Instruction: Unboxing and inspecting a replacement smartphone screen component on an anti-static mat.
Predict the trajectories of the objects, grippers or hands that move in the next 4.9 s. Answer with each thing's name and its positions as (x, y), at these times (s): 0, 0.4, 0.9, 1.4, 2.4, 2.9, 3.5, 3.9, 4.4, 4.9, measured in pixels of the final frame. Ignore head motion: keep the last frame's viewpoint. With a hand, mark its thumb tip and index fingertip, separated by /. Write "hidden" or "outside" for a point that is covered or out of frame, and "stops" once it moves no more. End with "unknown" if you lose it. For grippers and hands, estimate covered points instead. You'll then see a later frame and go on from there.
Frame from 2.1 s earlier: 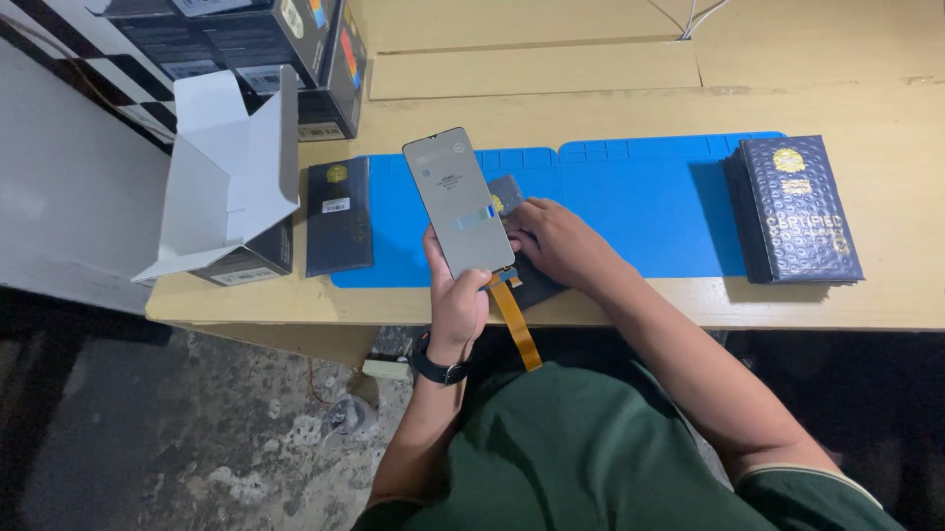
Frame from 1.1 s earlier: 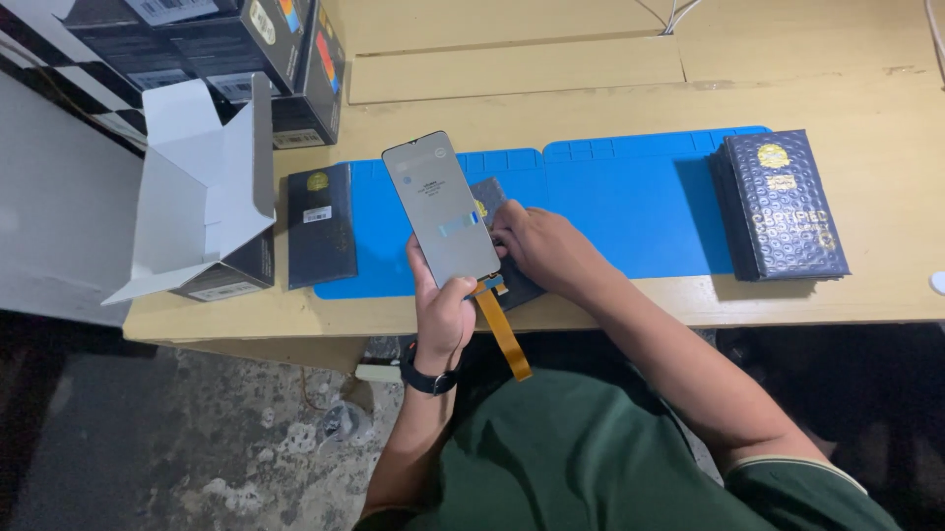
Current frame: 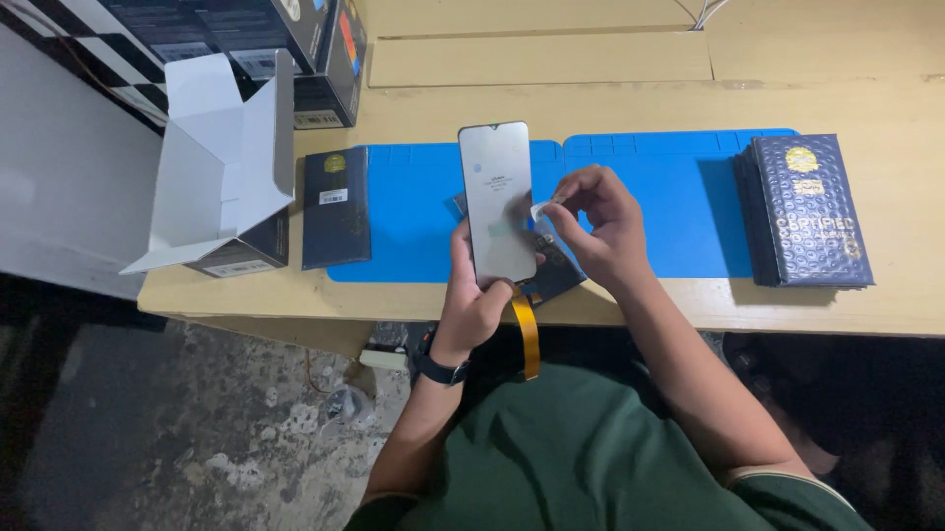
smartphone screen with orange flex cable: (498, 204) (512, 205) (517, 203) (517, 205) (522, 205) (520, 209) (532, 215) (513, 215) (510, 215) (544, 225)
small white barcode sticker: (539, 211) (526, 222) (520, 217) (516, 217) (522, 219) (525, 218) (536, 221) (516, 223) (514, 222) (541, 228)
left hand: (510, 288)/(489, 210) (523, 288)/(506, 217) (527, 283)/(509, 213) (527, 281)/(509, 210) (532, 282)/(514, 214) (523, 289)/(510, 220) (524, 296)/(519, 224) (513, 293)/(500, 221) (519, 300)/(499, 226) (528, 307)/(529, 230)
right hand: (546, 204)/(564, 196) (531, 211)/(546, 209) (527, 209)/(537, 209) (523, 209)/(538, 210) (527, 209)/(544, 213) (530, 211)/(569, 198) (515, 223)/(584, 158) (527, 222)/(590, 153) (540, 210)/(598, 152) (521, 227)/(603, 153)

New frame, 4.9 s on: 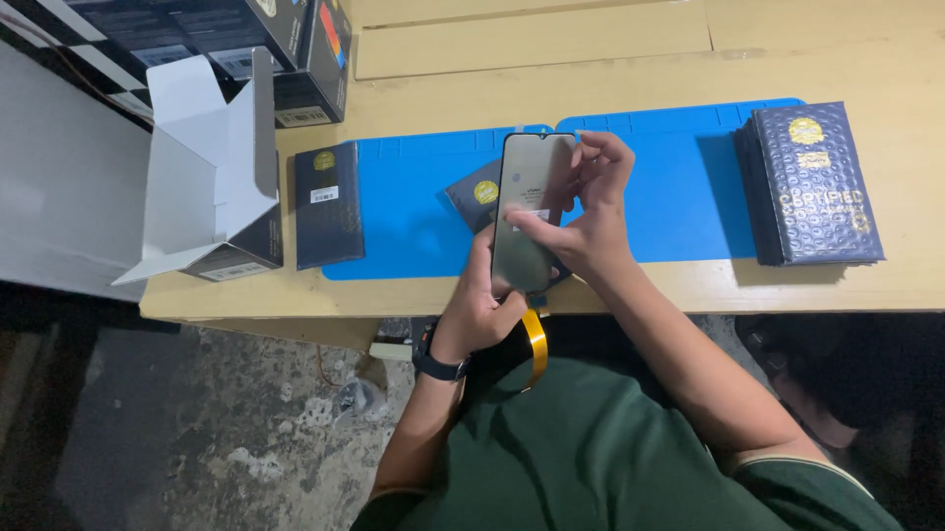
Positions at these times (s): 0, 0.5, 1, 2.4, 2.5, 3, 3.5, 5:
smartphone screen with orange flex cable: (532, 214) (506, 208) (451, 191) (471, 195) (476, 197) (488, 200) (496, 199) (504, 201)
small white barcode sticker: (529, 217) (506, 214) (454, 194) (478, 203) (482, 205) (493, 209) (503, 206) (503, 205)
left hand: (520, 298)/(517, 220) (511, 298)/(492, 214) (465, 257)/(435, 208) (516, 276)/(464, 213) (517, 277)/(466, 213) (525, 281)/(478, 216) (524, 270)/(488, 210) (508, 249)/(486, 203)
right hand: (508, 217)/(588, 137) (532, 198)/(593, 141) (515, 232)/(525, 222) (510, 221)/(527, 204) (513, 220)/(527, 206) (520, 217)/(524, 214) (517, 250)/(525, 246) (495, 220)/(523, 149)

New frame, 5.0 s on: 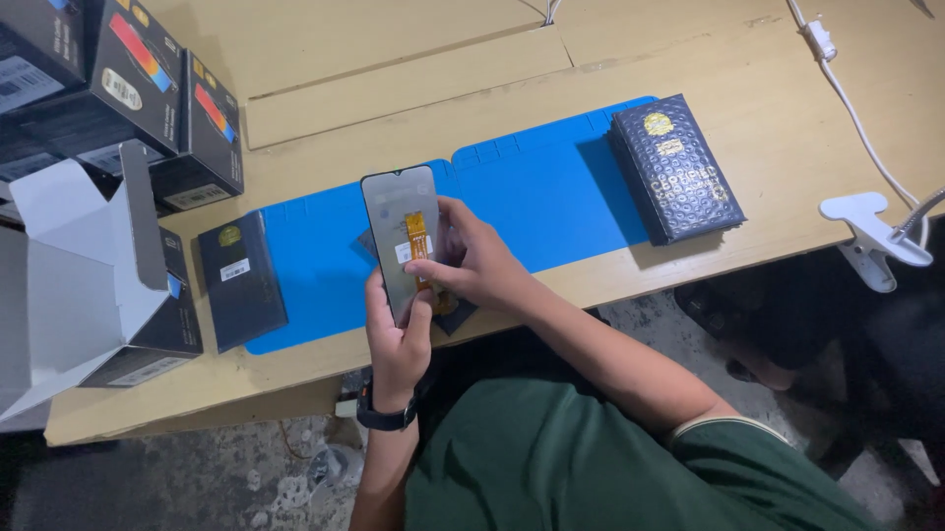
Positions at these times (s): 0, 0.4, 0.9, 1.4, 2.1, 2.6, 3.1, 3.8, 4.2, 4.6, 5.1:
smartphone screen with orange flex cable: (409, 246) (406, 247) (406, 248) (362, 242) (526, 185) (537, 200) (538, 201) (539, 198) (501, 236) (523, 215) (540, 205)
dark bubble pouch with gold print: (440, 288) (440, 288) (440, 288) (440, 288) (430, 260) (426, 255) (412, 262) (467, 281) (456, 296) (462, 288) (449, 276)
small white barcode sticker: (409, 251) (408, 249) (408, 253) (371, 248) hidden hidden hidden hidden hidden hidden hidden
left hand: (424, 291)/(393, 252) (420, 295)/(393, 251) (416, 296)/(392, 256) (403, 290)/(359, 257) (473, 304)/(431, 244) (430, 325)/(464, 290) (398, 325)/(416, 272) (429, 345)/(469, 294) (471, 335)/(456, 283) (462, 322)/(452, 281) (453, 326)/(449, 289)
right hand: (403, 267)/(416, 194) (415, 264)/(414, 203) (428, 265)/(420, 194) (429, 278)/(412, 216) (520, 219)/(513, 203) (534, 224)/(529, 215) (538, 226)/(531, 215) (539, 225)/(532, 215) (509, 256)/(498, 242) (525, 237)/(518, 222) (539, 225)/(537, 206)

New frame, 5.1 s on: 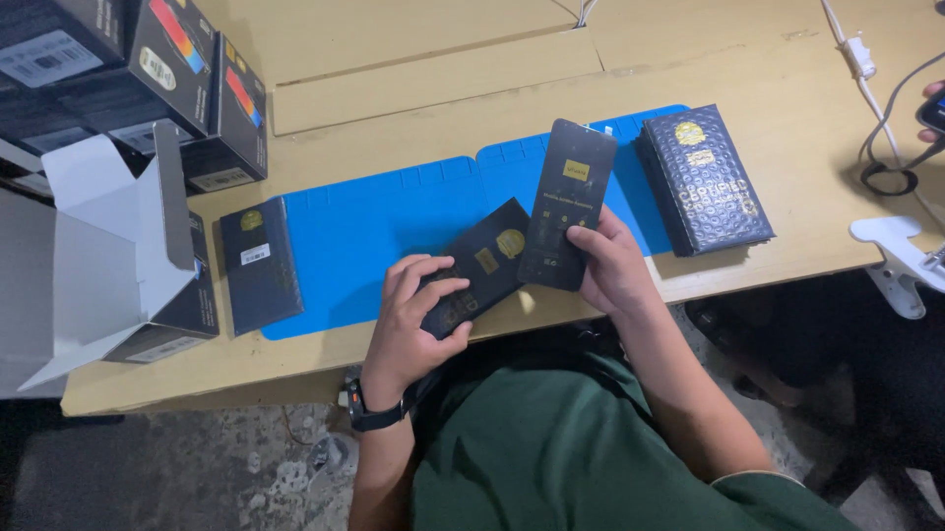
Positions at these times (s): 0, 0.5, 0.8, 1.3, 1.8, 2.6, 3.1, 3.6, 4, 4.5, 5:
smartphone screen with orange flex cable: (567, 205) (593, 188) (613, 178) (632, 182) (612, 199) (562, 240) (558, 227) (578, 202) (598, 195) stops
dark bubble pouch with gold print: (475, 270) (486, 273) (480, 260) (483, 256) (456, 274) (450, 282) (449, 272) (450, 276) (454, 274) (463, 274) (476, 260)
left hand: (470, 321)/(469, 283) (462, 329)/(473, 292) (459, 319)/(465, 281) (447, 309)/(462, 282) (403, 265)/(407, 259) (491, 310)/(506, 255) (504, 299)/(480, 239) (500, 292)/(477, 222) (505, 291)/(494, 221) (518, 293)/(507, 218) (532, 278)/(515, 199)
right hand: (565, 225)/(564, 206) (593, 212)/(588, 190) (604, 203)/(611, 195) (617, 214)/(629, 203) (591, 227)/(602, 207) (561, 264)/(559, 252) (563, 248)/(555, 241) (569, 225)/(569, 208) (588, 223)/(589, 204) (586, 215)/(591, 204) (604, 230)/(597, 220)

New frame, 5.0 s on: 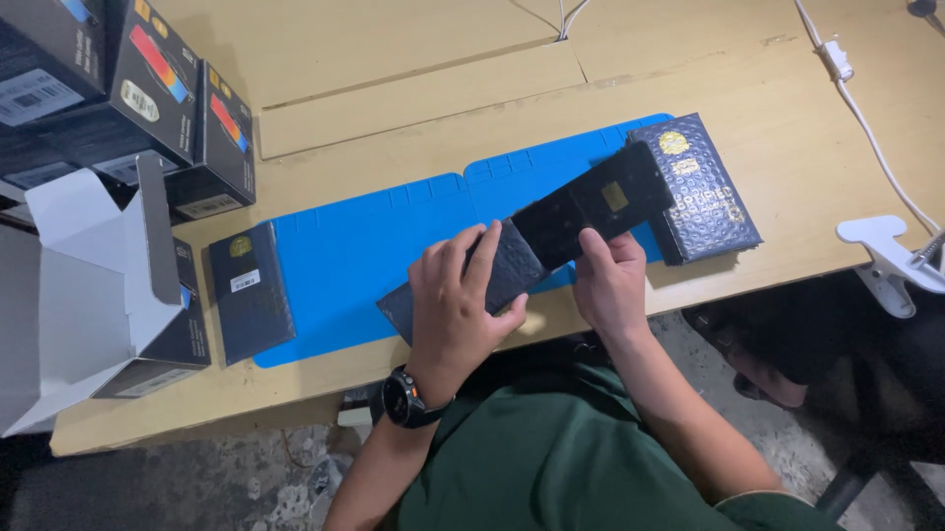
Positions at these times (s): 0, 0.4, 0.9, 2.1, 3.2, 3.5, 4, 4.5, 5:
smartphone screen with orange flex cable: (585, 212) (584, 223) (554, 239) hidden hidden hidden hidden hidden hidden
dark bubble pouch with gold print: (462, 286) (460, 273) (461, 269) (474, 273) (499, 328) (502, 335) (507, 338) (486, 316) (484, 309)
left hand: (520, 301)/(499, 224) (514, 295)/(492, 214) (514, 294)/(516, 223) (520, 302)/(514, 225) (491, 300)/(493, 274) (495, 307)/(491, 292) (496, 309)/(485, 310) (461, 295)/(445, 306) (464, 300)/(441, 303)
right hand: (592, 245)/(585, 236) (591, 253)/(580, 251) (564, 262)/(546, 271) (527, 279)/(530, 243) (536, 282)/(512, 274) (519, 280)/(504, 285) (513, 290)/(495, 290) (534, 281)/(533, 273) (523, 297)/(473, 317)

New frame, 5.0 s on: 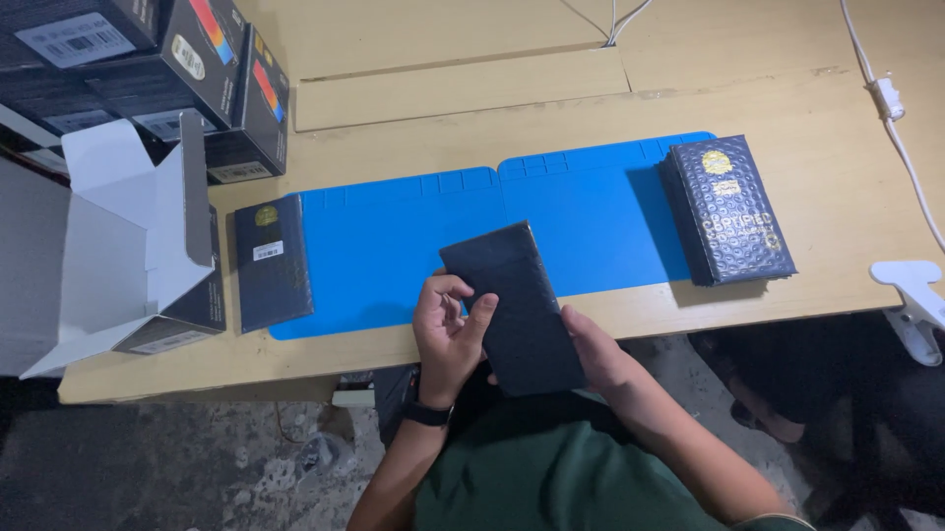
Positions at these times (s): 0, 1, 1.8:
dark bubble pouch with gold print: (512, 310) (737, 199) (741, 196)
left hand: (493, 298)/(469, 299) (511, 303)/(509, 303) (486, 315)/(481, 306)
right hand: (555, 303)/(499, 316) (704, 218)/(734, 176) (703, 208)/(742, 157)

